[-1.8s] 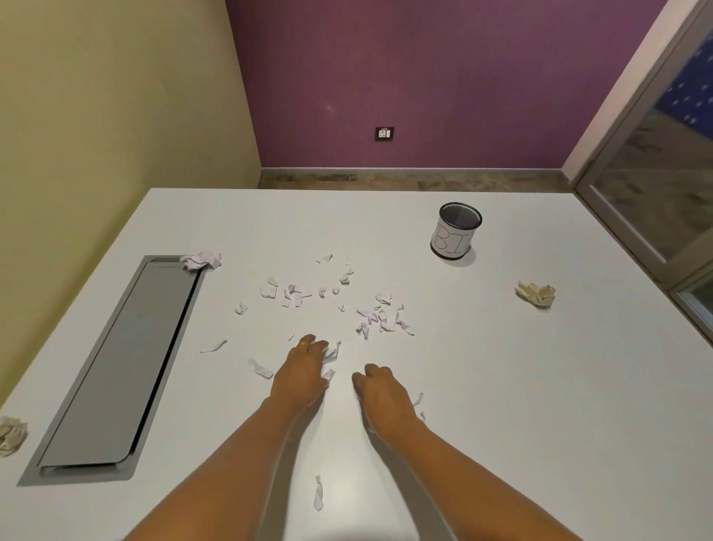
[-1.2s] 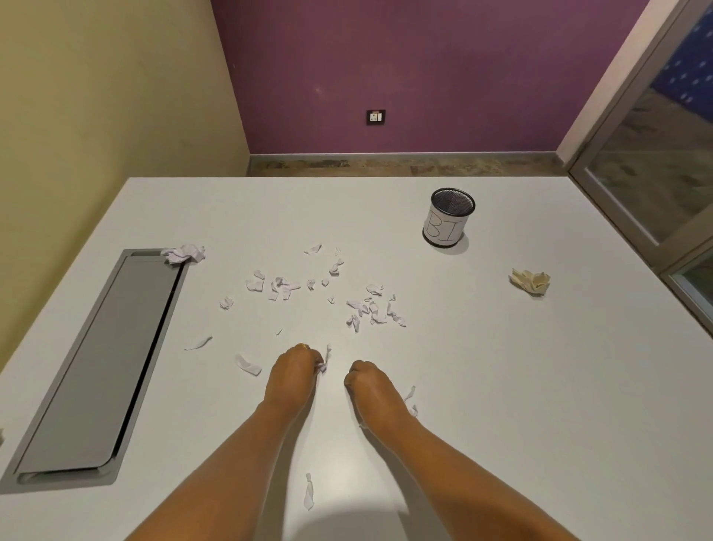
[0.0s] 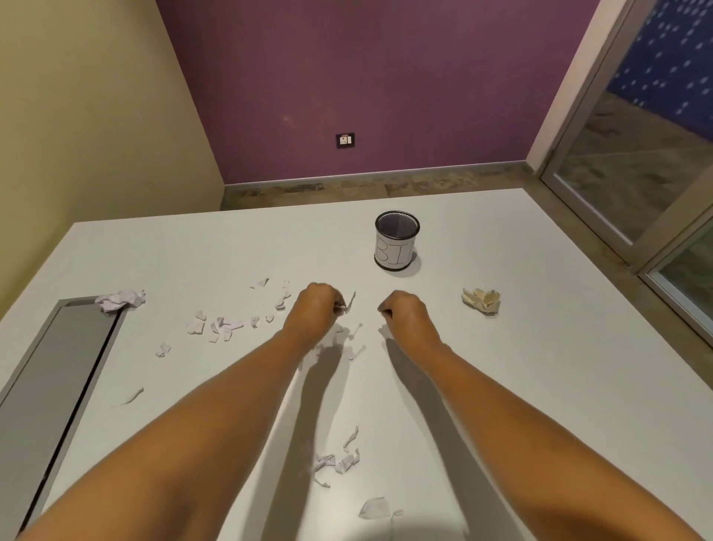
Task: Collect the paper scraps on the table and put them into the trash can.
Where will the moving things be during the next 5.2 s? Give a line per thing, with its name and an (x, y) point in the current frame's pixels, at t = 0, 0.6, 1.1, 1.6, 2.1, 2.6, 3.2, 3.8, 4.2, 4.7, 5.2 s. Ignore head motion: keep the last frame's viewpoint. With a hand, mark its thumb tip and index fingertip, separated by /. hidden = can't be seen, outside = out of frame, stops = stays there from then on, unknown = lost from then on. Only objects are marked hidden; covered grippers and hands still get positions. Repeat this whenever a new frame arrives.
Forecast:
bunch of white paper strips: (346, 305) (395, 215) hidden hidden hidden hidden hidden hidden hidden hidden hidden
small white paper scrap: hidden hidden hidden hidden (338, 332) (338, 336) (337, 326) (383, 224) hidden hidden hidden
curled white paper scrap: (321, 322) (321, 322) (321, 322) (321, 322) (321, 322) (321, 322) (321, 322) (321, 322) (321, 322) (321, 322) (312, 339)
left hand: (336, 306)/(341, 306) (386, 215)/(387, 217) (385, 216)/(385, 209) (332, 304)/(334, 300) (273, 368)/(269, 351) stops
right hand: (393, 309)/(381, 307) (412, 218)/(406, 216) (411, 215)/(403, 212) (375, 298)/(366, 292) (338, 354)/(326, 333) (346, 333)/(338, 334) (349, 335)/(345, 340) (394, 225)/(390, 227) (395, 220)/(390, 219) (326, 309)/(315, 302) (318, 334)/(305, 331)

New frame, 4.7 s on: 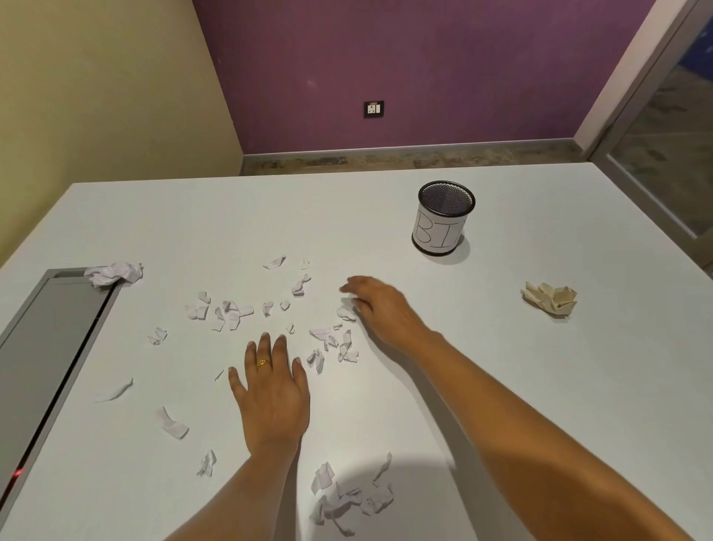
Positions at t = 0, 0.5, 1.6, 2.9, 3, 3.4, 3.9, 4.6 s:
curled white paper scrap: (346, 315) (335, 332) (440, 192) hidden hidden hidden hidden hidden
clump of white paper scraps: (334, 349) (334, 349) (334, 349) (334, 349) (334, 349) (337, 352) (349, 284) (445, 203)
left hand: (293, 362)/(279, 344) (291, 360)/(279, 342) (294, 361)/(280, 344) (289, 359)/(284, 343) (299, 356)/(295, 340) (329, 351)/(328, 344) (341, 280)/(339, 272) (440, 196)/(439, 182)
right hand: (354, 298)/(341, 288) (342, 328)/(327, 322) (455, 201)/(447, 198) (402, 328)/(402, 308) (403, 327)/(403, 309) (403, 327)/(402, 307) (403, 327)/(402, 311) (407, 328)/(405, 314)

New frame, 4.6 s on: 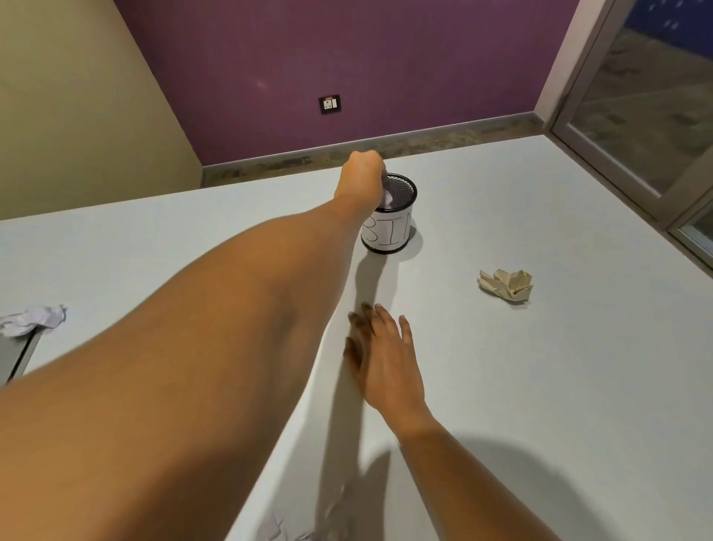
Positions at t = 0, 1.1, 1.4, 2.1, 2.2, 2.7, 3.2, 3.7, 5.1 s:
flat white paper scrap: hidden (282, 372) (284, 366) (287, 352) (291, 334) (374, 197) hidden hidden hidden
left hand: (379, 190)/(377, 175) (288, 368)/(284, 343) (275, 381)/(285, 359) (279, 358)/(284, 349) (277, 337)/(288, 325) (357, 196)/(373, 193) (378, 191)/(386, 173) (288, 303)/(291, 287) (206, 383)/(195, 366)
right hand: (357, 337)/(357, 322) (352, 338)/(354, 316) (352, 338)/(354, 315) (352, 338)/(355, 319) (352, 338)/(355, 319) (356, 338)/(356, 322) (360, 340)/(359, 320) (353, 340)/(355, 322) (237, 307)/(242, 281)

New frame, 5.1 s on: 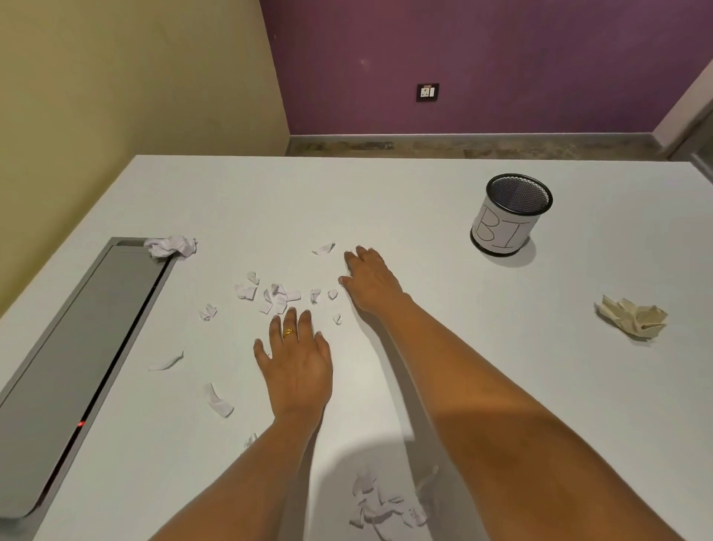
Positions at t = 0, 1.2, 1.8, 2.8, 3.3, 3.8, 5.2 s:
pointed white paper scraps: (324, 249) (324, 249) (324, 249) (338, 273) (336, 316) (384, 289) hidden
right hand: (344, 275)/(349, 252) (523, 187)/(512, 184) (420, 214)/(409, 212) (328, 300)/(338, 294) (352, 328)/(344, 327) (389, 291)/(385, 296) (419, 287)/(413, 274)

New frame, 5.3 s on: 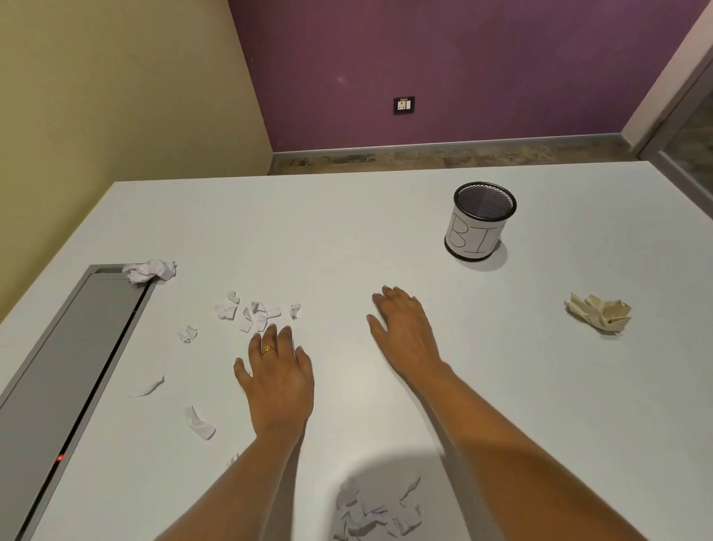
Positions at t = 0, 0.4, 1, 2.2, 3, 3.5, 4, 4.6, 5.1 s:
bunch of white paper scraps: (255, 317) (255, 317) (257, 315) (475, 199) hidden hidden hidden hidden hidden
pair of small white paper scraps: (295, 310) (295, 310) (295, 310) (295, 310) (295, 310) (295, 310) (299, 310) (389, 251) (494, 198)
left hand: (296, 352)/(286, 341) (285, 350)/(277, 331) (265, 321)/(263, 299) (475, 202)/(477, 187) (372, 270)/(380, 256) (309, 314)/(286, 313) (286, 314)/(297, 323) (374, 247)/(386, 241) (481, 190)/(490, 186)
right hand: (374, 313)/(376, 292) (374, 317)/(377, 303) (374, 316)/(377, 301) (403, 293)/(380, 302) (378, 315)/(377, 306) (375, 316)/(376, 303) (375, 316)/(376, 300) (376, 319)/(378, 304) (389, 305)/(381, 307)

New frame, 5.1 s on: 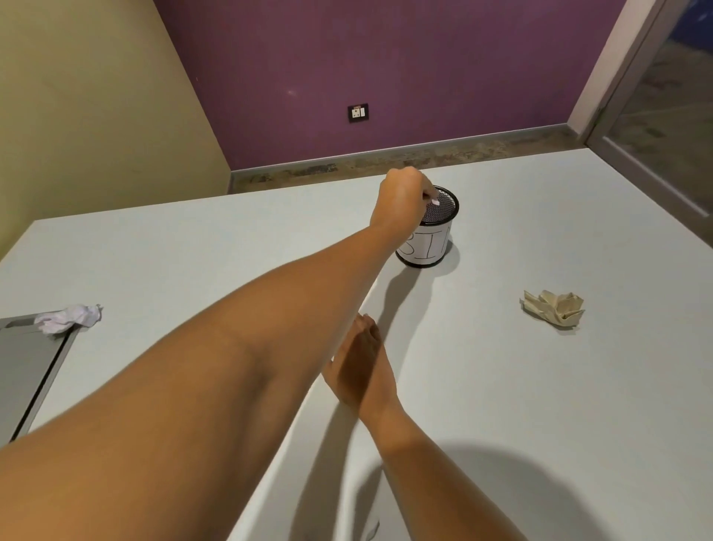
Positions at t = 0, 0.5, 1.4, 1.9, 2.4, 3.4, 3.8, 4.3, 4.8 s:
pair of small white paper scraps: (435, 201) (393, 218) hidden hidden hidden hidden hidden hidden hidden
long white paper scraps: (119, 494) (119, 494) (119, 494) (83, 491) (47, 488) (186, 449) (243, 382) (348, 293) (408, 193)
left hand: (420, 194)/(429, 189) (386, 217)/(397, 210) (56, 483)/(25, 460) (40, 500)/(14, 480) (42, 499)/(20, 477) (101, 469)/(86, 448) (105, 472)/(88, 452) (210, 389)/(208, 374) (288, 360)/(283, 345)
right hand: (335, 327)/(330, 330) (328, 338)/(332, 320) (249, 388)/(236, 365) (107, 467)/(135, 412) (75, 519)/(76, 467) (235, 456)/(219, 470) (257, 387)/(262, 396) (370, 301)/(360, 299) (433, 205)/(423, 209)

